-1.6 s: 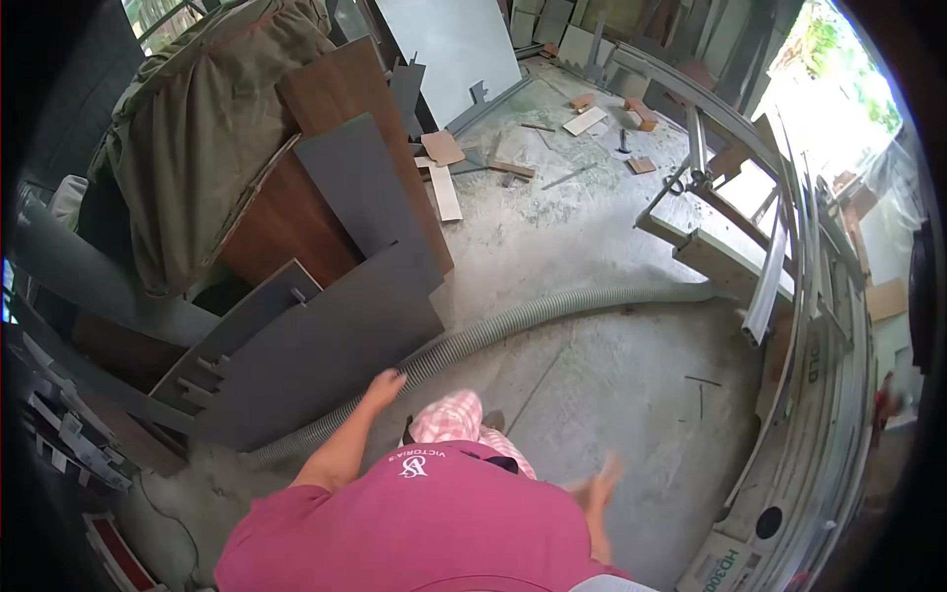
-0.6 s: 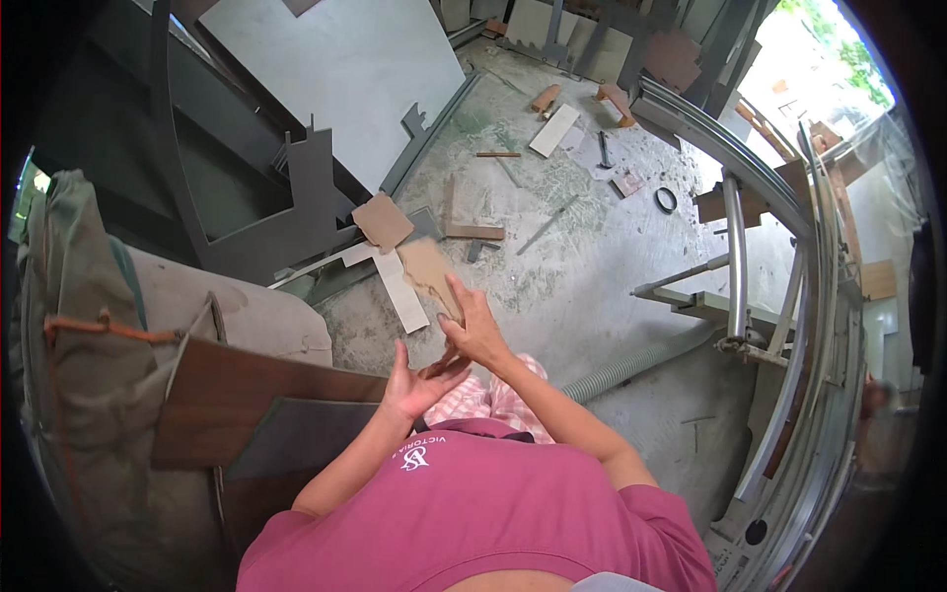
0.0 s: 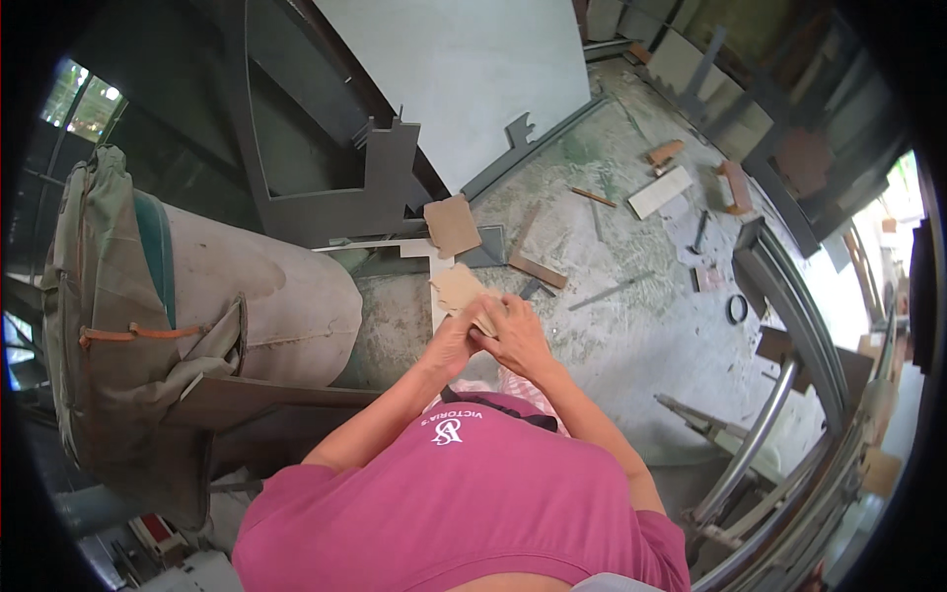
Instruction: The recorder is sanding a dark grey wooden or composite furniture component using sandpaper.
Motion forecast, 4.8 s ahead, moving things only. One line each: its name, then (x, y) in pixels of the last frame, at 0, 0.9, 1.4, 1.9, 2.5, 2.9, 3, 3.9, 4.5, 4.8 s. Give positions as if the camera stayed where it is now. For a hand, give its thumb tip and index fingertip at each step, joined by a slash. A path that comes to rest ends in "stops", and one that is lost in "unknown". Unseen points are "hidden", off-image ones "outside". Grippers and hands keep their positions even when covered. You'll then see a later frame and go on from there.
brown folded sandpaper sheet: (462, 292) (415, 250) (553, 118) (609, 82) (682, 91) (710, 86) (718, 93) (685, 143) (672, 141) (678, 132)
left hand: (467, 297)/(486, 296) (413, 253)/(410, 251) (553, 117)/(550, 122) (611, 81)/(610, 87) (683, 89)/(681, 101) (711, 86)/(706, 94) (717, 90)/(713, 97) (684, 135)/(672, 139) (674, 129)/(663, 134) (685, 133)/(667, 138)
right hand: (476, 336)/(485, 297) (614, 310)/(640, 310) (602, 139)/(604, 143) (630, 91)/(626, 99) (694, 99)/(690, 106) (712, 97)/(706, 102) (713, 102)/(707, 106) (672, 126)/(666, 133) (656, 126)/(648, 139) (668, 116)/(656, 128)

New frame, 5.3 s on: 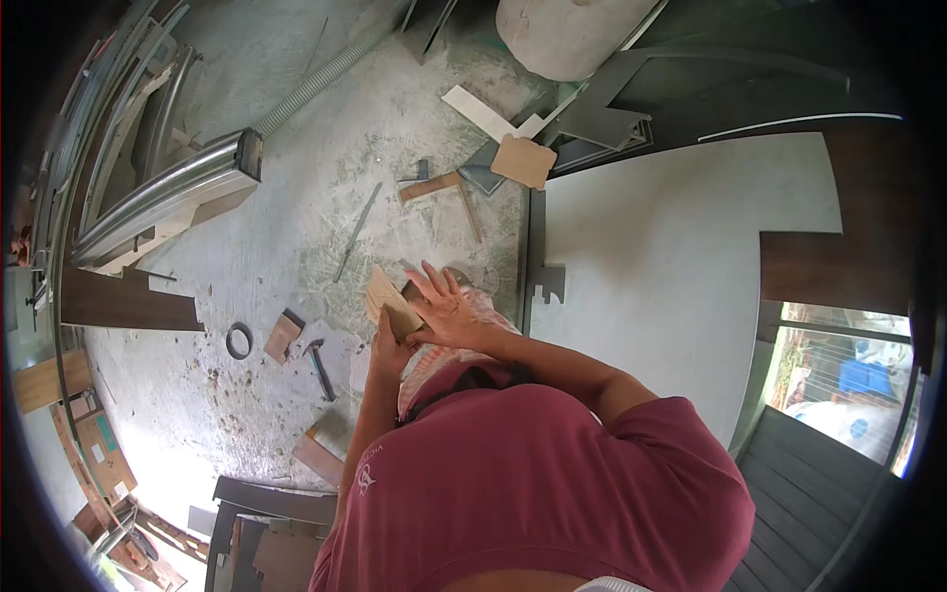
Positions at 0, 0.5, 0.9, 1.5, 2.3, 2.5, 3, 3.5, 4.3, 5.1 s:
brown folded sandpaper sheet: (392, 303) (399, 288) (398, 292) (479, 281) (533, 378) (556, 363) (537, 337) (482, 389) (430, 408) (324, 498)
left hand: (384, 309)/(405, 310) (399, 327)/(409, 323) (413, 328)/(411, 321) (422, 331)/(417, 316) (444, 407)/(441, 407) (453, 413)/(452, 419) (465, 435)/(470, 437) (414, 474)/(423, 477) (336, 449)/(336, 458) (260, 476)/(257, 480)
right hand: (413, 332)/(418, 305) (418, 307)/(423, 298) (399, 326)/(407, 283) (478, 290)/(480, 260) (556, 372)/(540, 364) (566, 366)/(548, 365) (551, 334)/(534, 339) (502, 393)/(500, 397) (447, 418)/(449, 425) (331, 523)/(328, 516)

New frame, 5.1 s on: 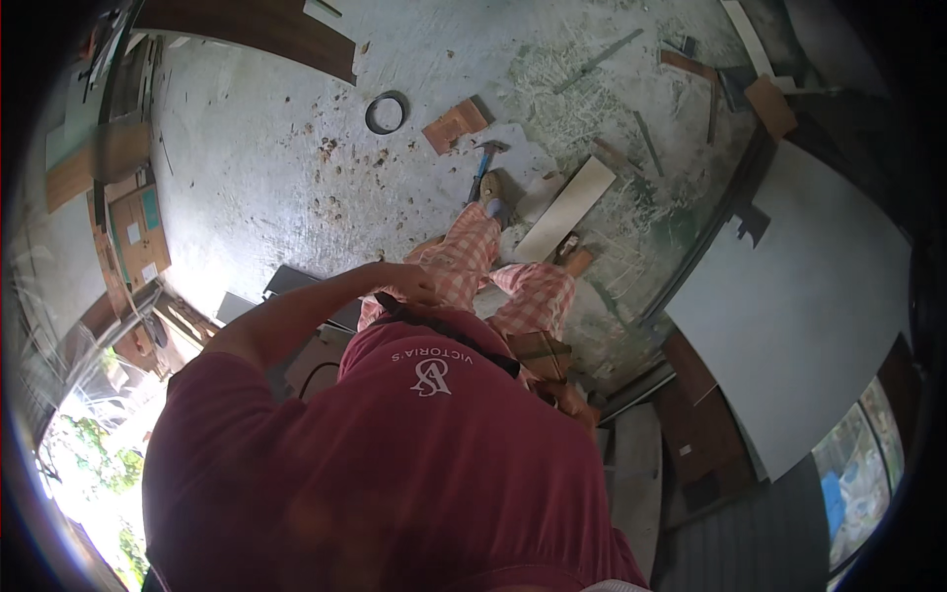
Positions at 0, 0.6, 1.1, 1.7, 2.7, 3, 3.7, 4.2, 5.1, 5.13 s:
brown folded sandpaper sheet: (540, 358) (493, 394) (564, 364) (622, 285) (752, 124) (698, 76) (710, 47) (760, 60) (789, 69) (791, 69)
left hand: (437, 303)/(420, 305) (422, 330)/(403, 322) (464, 262)/(467, 252) (593, 216)/(580, 202) (765, 113)/(758, 115) (707, 78)/(701, 79) (731, 66)/(706, 52) (770, 85)/(756, 58) (803, 85)/(774, 65) (805, 84)/(776, 63)
right hand: (545, 397)/(532, 384) (496, 417)/(486, 412) (557, 366)/(555, 360) (665, 272)/(664, 280) (819, 160)/(791, 151) (813, 225)/(806, 236) (874, 218)/(874, 226) (867, 171)/(875, 174) (857, 176)/(865, 181) (857, 173)/(864, 178)

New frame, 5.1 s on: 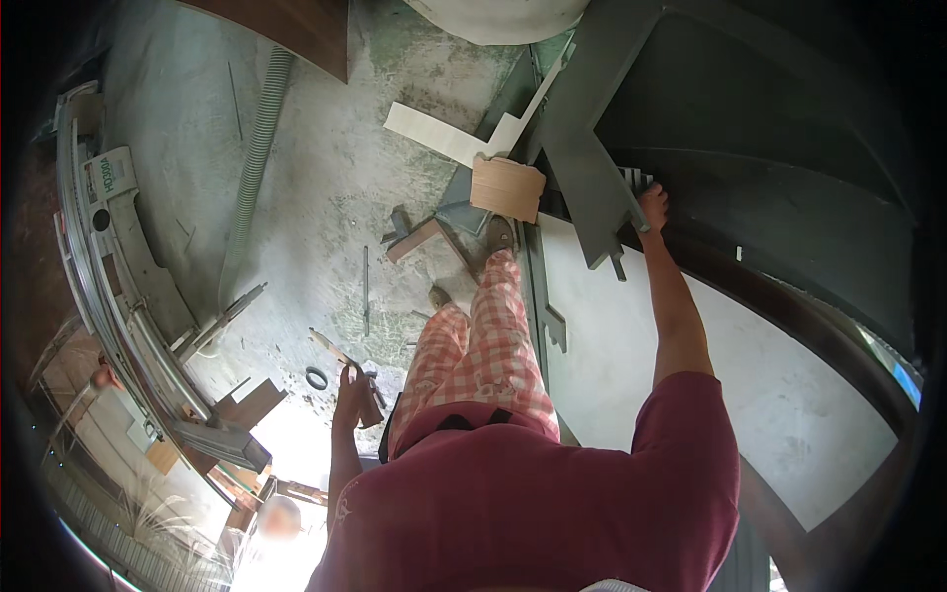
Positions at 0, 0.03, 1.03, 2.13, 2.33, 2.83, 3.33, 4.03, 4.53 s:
brown folded sandpaper sheet: (351, 376) (350, 377) (353, 364) (356, 368) (359, 362) (357, 360) (381, 413) (419, 464) (375, 473)
stack of dark grey boards: (633, 184) (631, 182) (623, 226) (612, 230) (594, 244) (551, 294) (486, 371) (444, 438) (445, 478)
left hand: (365, 379)/(352, 365) (364, 379)/(351, 366) (372, 376)/(356, 361) (374, 381)/(355, 367) (377, 379)/(358, 364) (374, 386)/(359, 368) (398, 431)/(389, 426) (430, 483)/(424, 473) (390, 488)/(381, 478)
right hand: (637, 195)/(658, 183) (632, 194)/(653, 182) (619, 213)/(645, 205) (613, 232)/(629, 216) (613, 250)/(636, 239) (598, 312)/(620, 305) (551, 357)/(578, 347) (485, 430)/(509, 412) (486, 466)/(509, 458)

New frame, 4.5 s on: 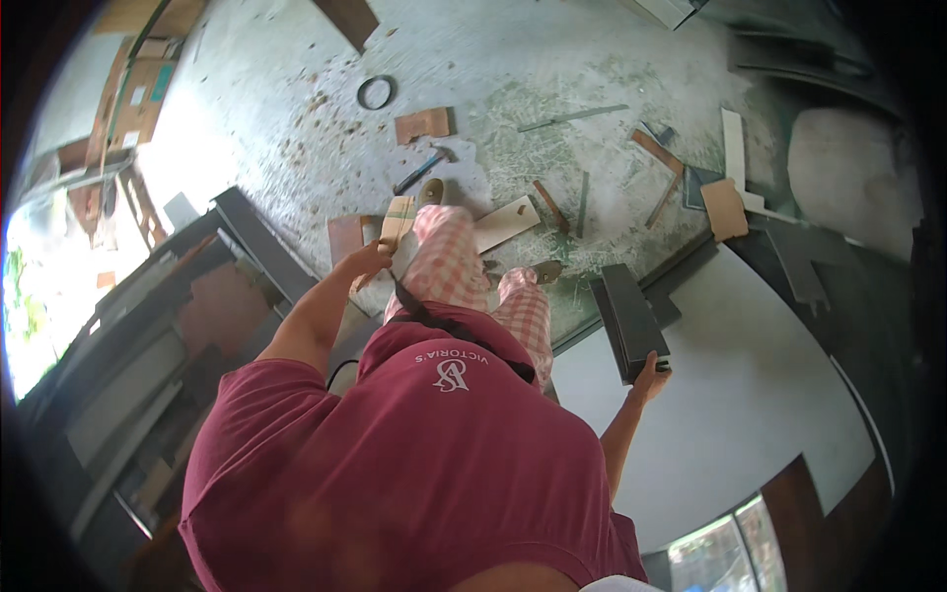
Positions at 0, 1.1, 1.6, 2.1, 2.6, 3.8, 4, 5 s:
brown folded sandpaper sheet: (395, 226) (399, 152) (452, 176) (468, 194) (437, 200) (473, 259) (470, 263) (456, 289)
stack of dark grey boards: (630, 323) (518, 240) (493, 241) (504, 237) (510, 226) stops
left hand: (389, 265)/(382, 242) (373, 181)/(383, 158) (444, 194)/(454, 175) (464, 202)/(477, 183) (452, 202)/(464, 191) (350, 174)/(353, 173) (357, 194)/(357, 194) (368, 201)/(363, 196)
right hand: (654, 351)/(667, 364) (523, 262)/(536, 277) (494, 284)/(498, 286) (526, 302)/(519, 296) (536, 306)/(533, 309) (478, 260)/(481, 256) (479, 261)/(480, 258) (463, 289)/(468, 284)

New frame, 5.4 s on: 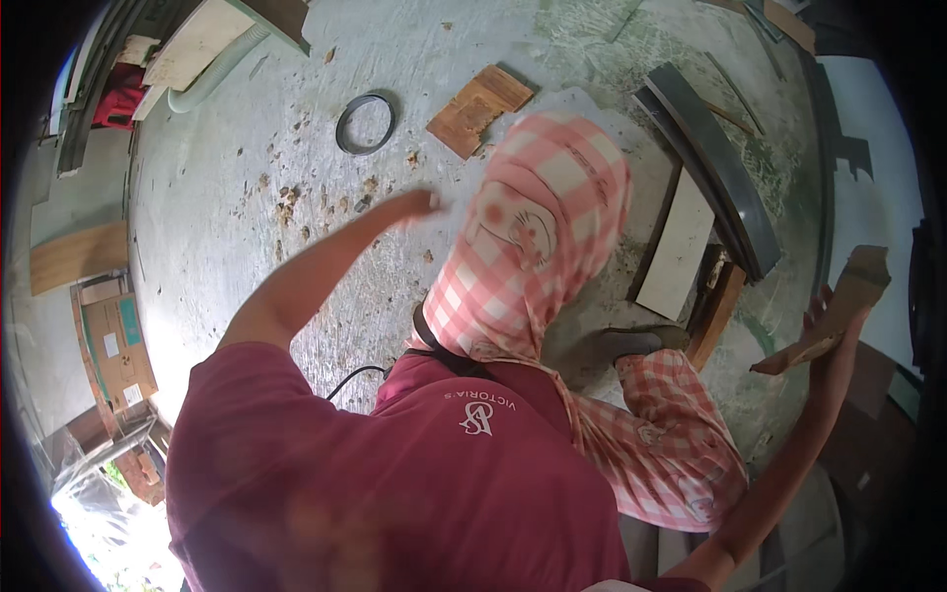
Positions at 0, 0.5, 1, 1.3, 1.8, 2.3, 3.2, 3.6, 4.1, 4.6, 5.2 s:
brown folded sandpaper sheet: (832, 315) (829, 325) (824, 334) (852, 372) (830, 389) (844, 368) (810, 419) (806, 463) (807, 448) (802, 438) (790, 424)
stack of dark grey boards: (713, 166) (713, 166) (713, 166) (713, 166) (713, 166) (713, 166) (713, 166) (703, 183) (714, 185) (798, 284) (798, 284)
dark grey board: hidden hidden hidden hidden hidden hidden (719, 168) (709, 173) (717, 171) (784, 178) (746, 196)
left hand: (450, 206)/(436, 205) (465, 172)/(494, 161) (466, 268)/(460, 258) (486, 272)/(490, 255) (616, 219)/(616, 202) (767, 196)/(737, 202) (637, 94)/(619, 89) (643, 75)/(633, 80) (648, 66)/(645, 68) (782, 61)/(770, 63) (746, 27)/(729, 30)
right hand: (865, 309)/(842, 288) (866, 326)/(844, 303) (871, 339)/(849, 315) (900, 392)/(872, 357) (867, 411)/(854, 373) (878, 384)/(859, 353) (847, 433)/(832, 389) (834, 472)/(826, 435) (840, 464)/(829, 429) (830, 457)/(818, 421) (818, 443)/(808, 413)

